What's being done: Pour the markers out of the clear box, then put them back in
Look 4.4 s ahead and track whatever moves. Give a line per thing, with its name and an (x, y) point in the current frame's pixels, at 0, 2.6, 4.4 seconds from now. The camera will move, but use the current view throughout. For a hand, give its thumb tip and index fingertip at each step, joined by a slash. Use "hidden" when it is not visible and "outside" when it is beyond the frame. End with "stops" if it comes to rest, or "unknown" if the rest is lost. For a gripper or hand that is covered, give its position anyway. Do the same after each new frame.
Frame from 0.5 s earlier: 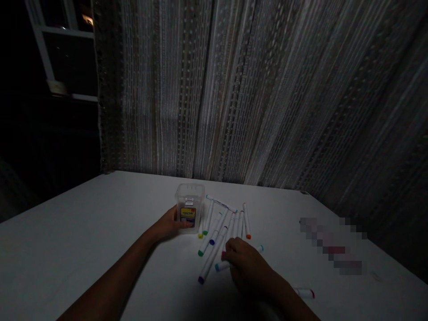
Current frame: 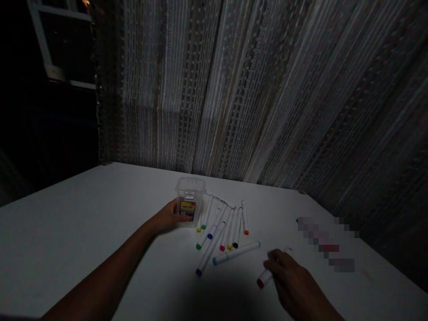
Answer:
orange-capped marker: (245, 218) (239, 205) (239, 209)
dark-red-capped marker: (274, 267) (258, 226) (258, 226)
left hand: (192, 219)/(192, 205) (179, 190)/(187, 196) (180, 191)/(187, 197)
right hand: (276, 273)/(260, 265) (242, 222)/(239, 212) (241, 220)/(241, 213)

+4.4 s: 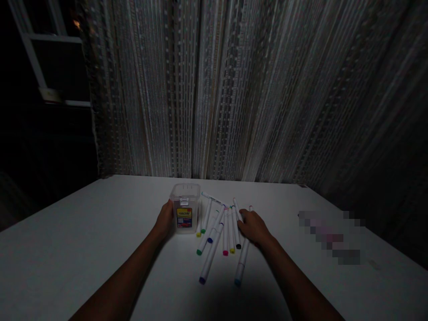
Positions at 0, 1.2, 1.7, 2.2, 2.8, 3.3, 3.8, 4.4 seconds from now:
orange-capped marker: (237, 209) (237, 209) (237, 209) (238, 212) (202, 182) (183, 190) (180, 195) (178, 193)
right hand: (240, 220)/(240, 213) (240, 220)/(239, 212) (240, 220)/(240, 212) (244, 222)/(246, 221) (214, 178)/(213, 182) (183, 186)/(184, 189) (181, 188)/(180, 188) (179, 189)/(177, 185)

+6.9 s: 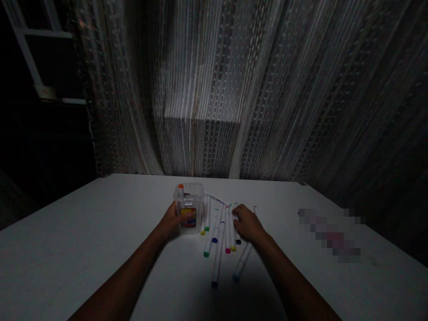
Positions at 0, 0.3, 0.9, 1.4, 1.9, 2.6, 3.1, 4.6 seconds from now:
sky-blue-capped marker: (217, 200) (217, 200) (217, 200) (217, 200) (217, 200) (217, 200) (217, 200) (223, 175)
purple-capped marker: (219, 254) (219, 254) (232, 253) stops
green-capped marker: (211, 234) (211, 234) (213, 236) (213, 235) (220, 234) stops
light-green-capped marker: (208, 214) (208, 214) (208, 214) (208, 214) (215, 220) (215, 219) (213, 224) (213, 224)
right hand: (237, 219)/(232, 214) (225, 219)/(226, 212) (215, 231)/(215, 215) (210, 235)/(208, 219) (211, 234)/(209, 226) (213, 229)/(210, 227) (221, 224)/(216, 225) (227, 177)/(226, 179)

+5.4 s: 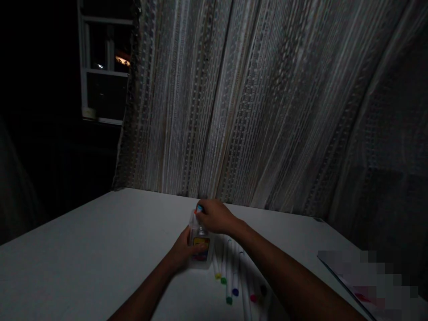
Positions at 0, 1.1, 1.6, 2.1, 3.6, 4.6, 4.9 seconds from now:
orange-capped marker: (194, 226) hidden (196, 212) (198, 210) hidden (196, 232) (195, 233)
sky-blue-capped marker: (199, 218) (196, 224) (194, 226) (195, 227) (195, 231) (194, 236) (194, 237)
left hand: (207, 245)/(202, 230) (207, 246)/(203, 228) (207, 245)/(201, 230) (207, 246)/(201, 230) (208, 246)/(202, 232) (206, 249)/(201, 221) (208, 251)/(204, 223)
right hand: (198, 214)/(197, 215) (198, 221)/(196, 213) (197, 222)/(193, 210) (197, 220)/(195, 209) (203, 215)/(197, 205) (238, 252)/(234, 246) (238, 255)/(234, 247)

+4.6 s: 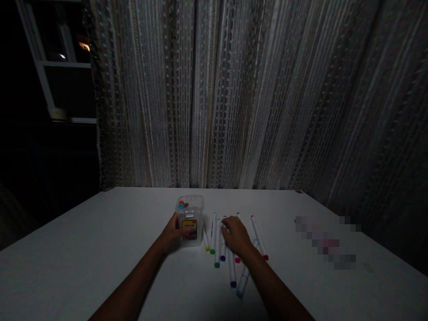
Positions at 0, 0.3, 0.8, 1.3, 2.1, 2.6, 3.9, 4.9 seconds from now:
lemon-yellow-capped marker: (205, 235) (205, 235) (205, 235) (206, 235) (229, 194) (189, 182) (182, 210) (182, 213)
left hand: (192, 227)/(189, 205) (194, 229)/(191, 207) (194, 228)/(192, 210) (194, 228)/(193, 213) (194, 229)/(192, 213) (193, 229)/(192, 215) (192, 228)/(191, 213) (192, 233)/(195, 218)
right hand: (224, 227)/(221, 223) (224, 229)/(221, 224) (221, 229)/(219, 226) (208, 244)/(207, 238) (232, 187)/(234, 191) (190, 169)/(192, 172) (180, 197)/(180, 205) (168, 223)/(182, 215)

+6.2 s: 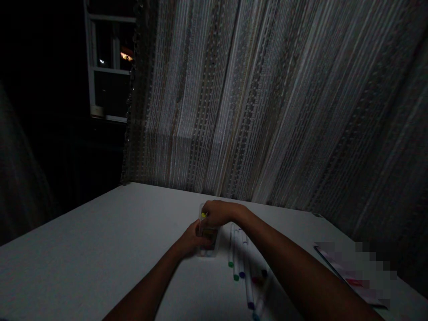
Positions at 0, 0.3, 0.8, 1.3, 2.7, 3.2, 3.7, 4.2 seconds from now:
clear plastic marker box: (209, 233) (208, 233) (209, 232) (210, 234) (211, 232) (217, 232) (218, 230) (217, 229)
lemon-yellow-capped marker: (203, 222) (204, 222) (205, 221) (205, 223) (206, 226) (210, 228) stops
left hand: (212, 244)/(211, 226) (212, 244)/(211, 225) (212, 243)/(211, 226) (214, 244)/(213, 227) (216, 245)/(214, 226) (208, 202)/(212, 196) (209, 212)/(210, 206) (207, 213)/(211, 207)
right hand: (202, 227)/(205, 220) (200, 228)/(205, 224) (206, 213)/(209, 217) (205, 220)/(206, 223) (222, 208)/(221, 202) (241, 219)/(238, 216) (239, 232)/(234, 229) (238, 236)/(234, 236)

